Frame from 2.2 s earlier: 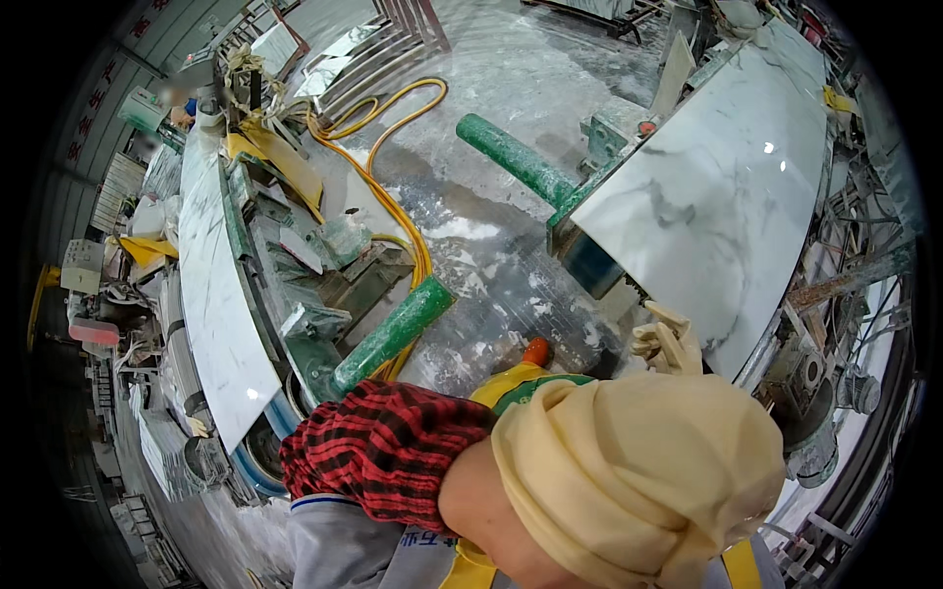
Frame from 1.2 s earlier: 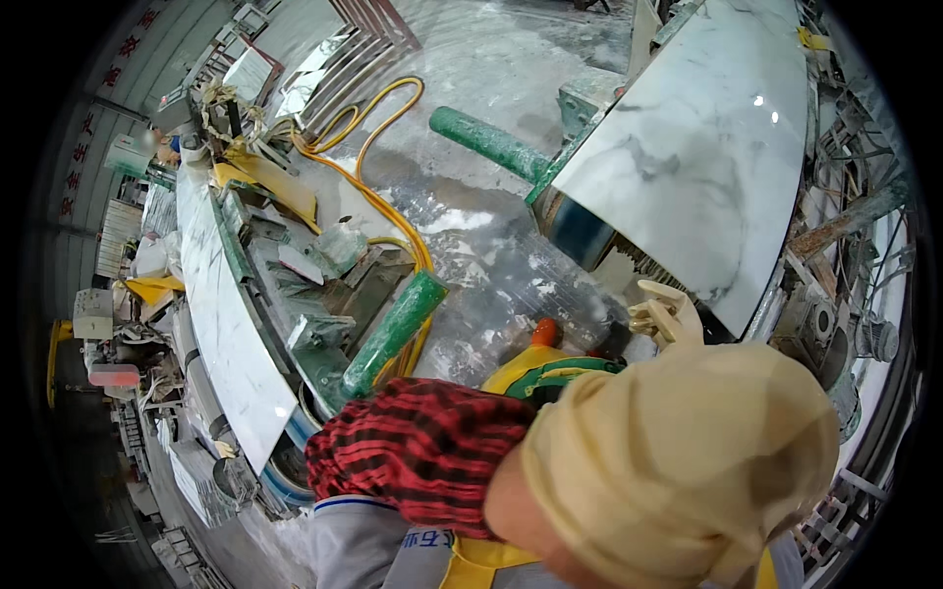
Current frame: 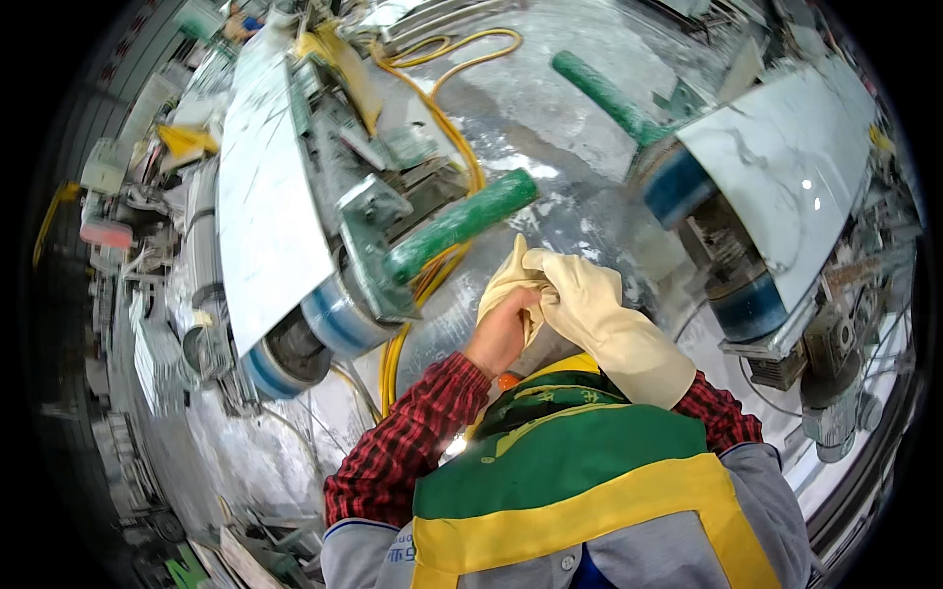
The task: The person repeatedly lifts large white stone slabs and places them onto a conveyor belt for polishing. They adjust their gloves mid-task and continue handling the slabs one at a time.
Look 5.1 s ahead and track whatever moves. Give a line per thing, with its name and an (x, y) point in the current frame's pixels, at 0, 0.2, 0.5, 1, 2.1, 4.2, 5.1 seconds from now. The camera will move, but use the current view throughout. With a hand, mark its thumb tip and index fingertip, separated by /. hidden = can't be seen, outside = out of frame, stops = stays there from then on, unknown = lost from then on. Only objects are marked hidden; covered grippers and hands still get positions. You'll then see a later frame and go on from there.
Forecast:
white marble slab with faint veins: (274, 258) (274, 258) (274, 258) (274, 258) (274, 258) (274, 258) (299, 279)
left hand: (529, 289)/(545, 269) (460, 335)/(469, 295) (383, 358)/(344, 308) (328, 364)/(316, 340) (303, 403)/(286, 398) (194, 351)/(198, 332) (281, 325)/(269, 302)
right hand: (549, 287)/(535, 266) (487, 303)/(466, 293) (379, 350)/(365, 344) (334, 381)/(319, 357) (291, 392)/(275, 400) (300, 431)/(306, 419) (325, 339)/(332, 349)

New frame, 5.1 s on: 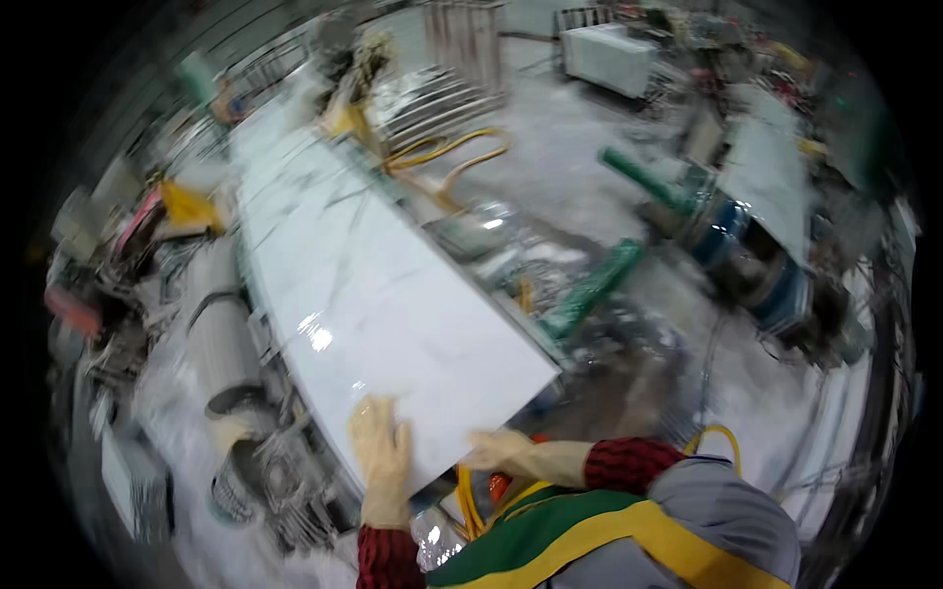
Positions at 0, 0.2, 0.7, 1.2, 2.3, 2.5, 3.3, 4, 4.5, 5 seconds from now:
white marble slab with faint veins: (420, 368) (426, 372) (420, 385) (421, 383) (425, 379) (414, 392) (412, 399) (432, 380) (440, 388) (484, 359)
left hand: (404, 428)/(384, 400) (403, 427)/(382, 402) (408, 426)/(386, 402) (413, 429)/(394, 404) (380, 383)/(363, 363) (384, 381)/(368, 360) (386, 386)/(370, 367) (345, 329)/(334, 325) (340, 330)/(329, 336) (338, 324)/(318, 331)
right hand: (469, 432)/(464, 446) (464, 428)/(461, 430) (463, 431)/(459, 420) (472, 442)/(471, 449) (477, 439)/(462, 403) (481, 443)/(467, 404) (483, 447)/(470, 413) (493, 454)/(480, 424) (525, 458)/(520, 444) (552, 438)/(543, 421)

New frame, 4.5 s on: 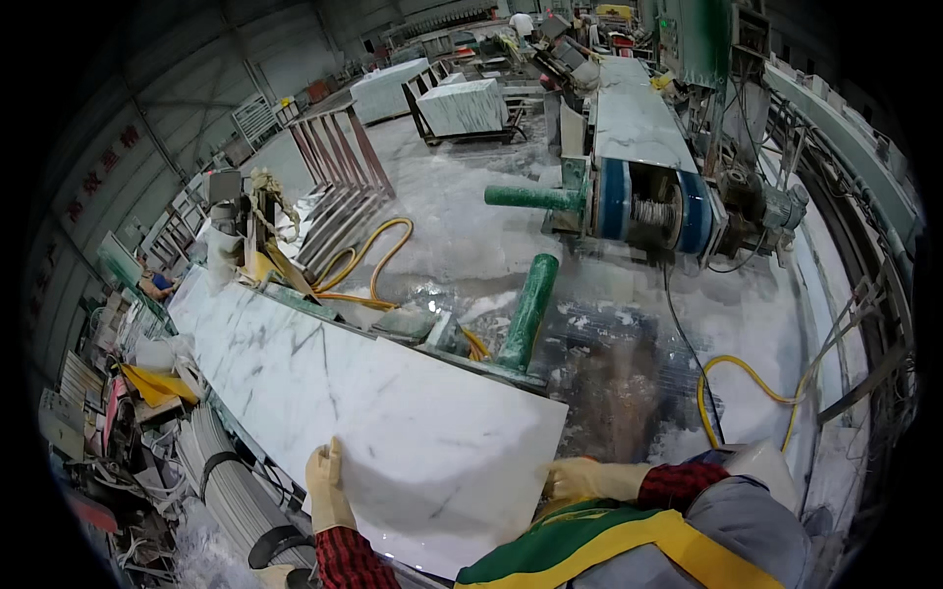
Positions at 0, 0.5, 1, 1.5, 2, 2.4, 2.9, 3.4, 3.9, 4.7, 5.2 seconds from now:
white marble slab with faint veins: (439, 449) (463, 401) (595, 244) (657, 247) (649, 224) (649, 200) (649, 195) (650, 197) (650, 194) (649, 178) (646, 178)
left hand: (335, 439)/(328, 450) (327, 425)/(313, 438) (477, 311)/(486, 331) (577, 263)/(578, 278) (582, 225)/(582, 241) (581, 219)/(581, 236) (582, 212)/(583, 227) (582, 213)/(584, 227) (581, 215)/(579, 229) (627, 198)/(622, 183) (630, 187)/(624, 172)
right hand: (545, 476)/(536, 467) (561, 448)/(546, 439) (655, 254)/(654, 251) (700, 241)/(703, 241) (704, 238)/(708, 242) (718, 266)/(714, 282) (712, 252)/(714, 268) (712, 253)/(715, 270) (708, 240)/(710, 259) (668, 205)/(672, 190) (662, 179)/(668, 165)

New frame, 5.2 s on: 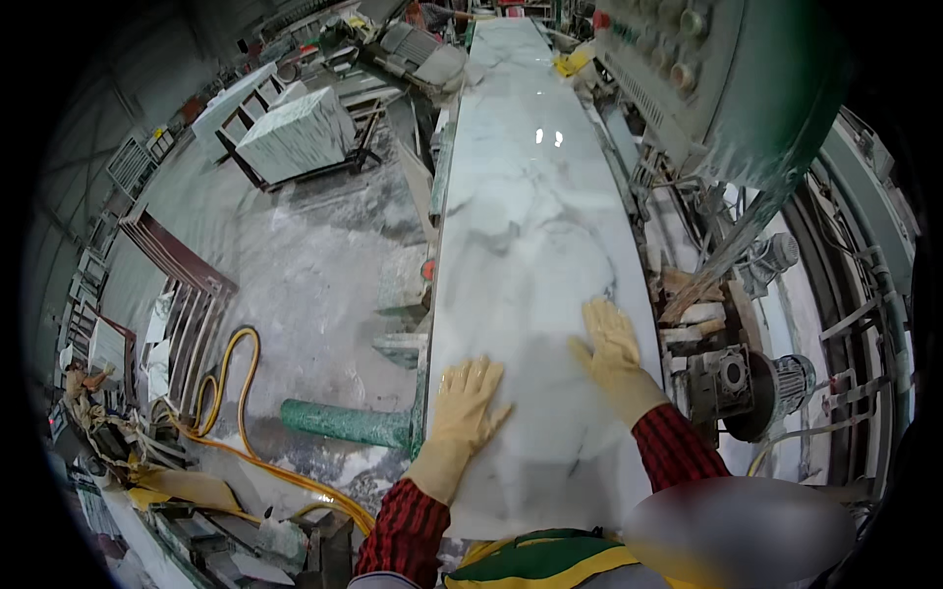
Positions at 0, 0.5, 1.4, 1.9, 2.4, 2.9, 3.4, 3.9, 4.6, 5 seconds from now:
white marble slab with faint veins: (538, 412) (542, 394) (540, 429) (555, 410) (564, 435) (556, 433) (556, 441) (521, 408) stops
left hand: (507, 404)/(496, 365) (509, 331)/(493, 294) (430, 509)/(404, 503) (427, 491)/(428, 480) (430, 501)/(432, 494) outside outside outside outside outside
right hand: (576, 343)/(590, 305) (570, 323)/(580, 284) (556, 307)/(568, 271) (457, 493)/(435, 467) (575, 494)/(559, 480) (547, 485)/(526, 465) (443, 470)/(424, 454) (578, 426)/(570, 402) outside outside

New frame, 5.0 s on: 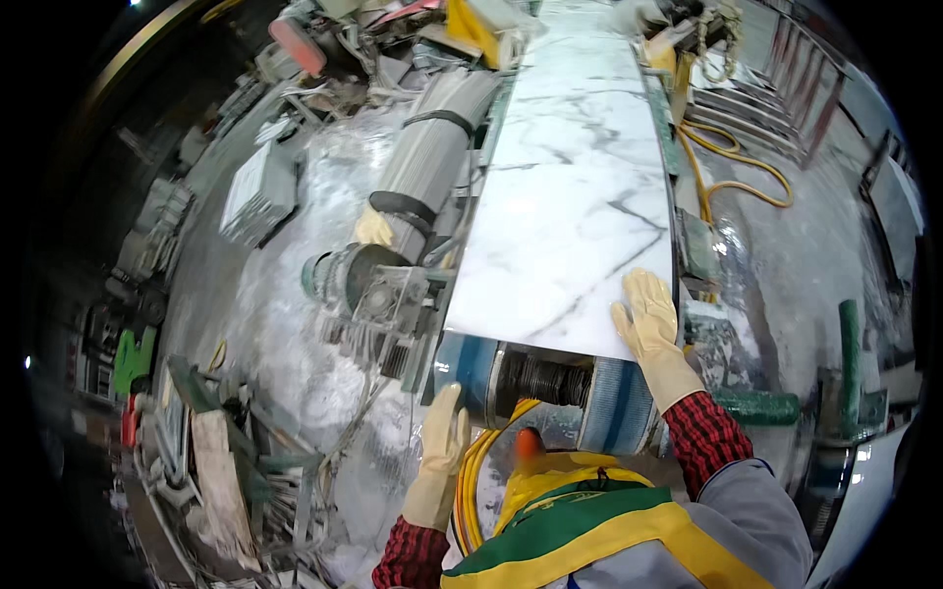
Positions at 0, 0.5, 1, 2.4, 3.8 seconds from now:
left hand: (463, 410)/(459, 388) (507, 307)/(505, 276) (501, 307)/(501, 278) (503, 311)/(503, 283) (507, 300)/(509, 274)
right hand: (620, 307)/(631, 275) (638, 310)/(646, 283) (632, 281)/(641, 254) (639, 342)/(654, 316) (626, 347)/(644, 320)

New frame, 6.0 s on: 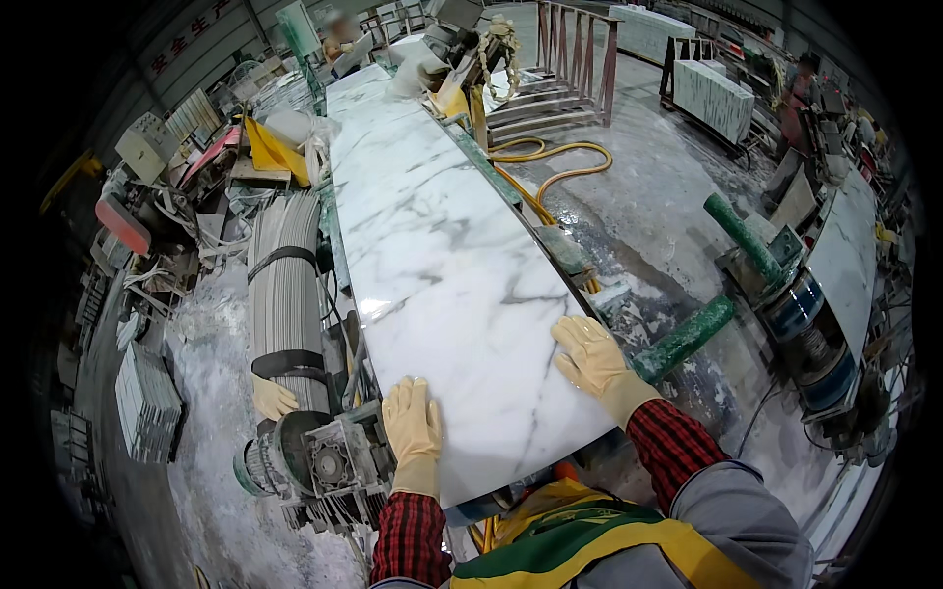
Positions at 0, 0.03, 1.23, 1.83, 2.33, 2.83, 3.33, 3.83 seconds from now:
white marble slab with dark veins: (479, 375) (479, 376) (502, 372) (505, 370) (498, 378) (504, 375) (505, 396) (506, 398)
left hand: (432, 405)/(421, 382) (433, 406)/(421, 383) (446, 407)/(430, 389) (449, 409)/(432, 391) (445, 419)/(435, 408) (442, 421)/(425, 401) (450, 418)/(439, 395) (454, 382)/(438, 355)
right hand: (562, 358)/(560, 333) (563, 358)/(560, 333) (579, 361)/(575, 332) (586, 362)/(582, 334) (579, 375)/(576, 352) (590, 408)/(591, 380) (633, 467)/(634, 448) (608, 458)/(602, 466)

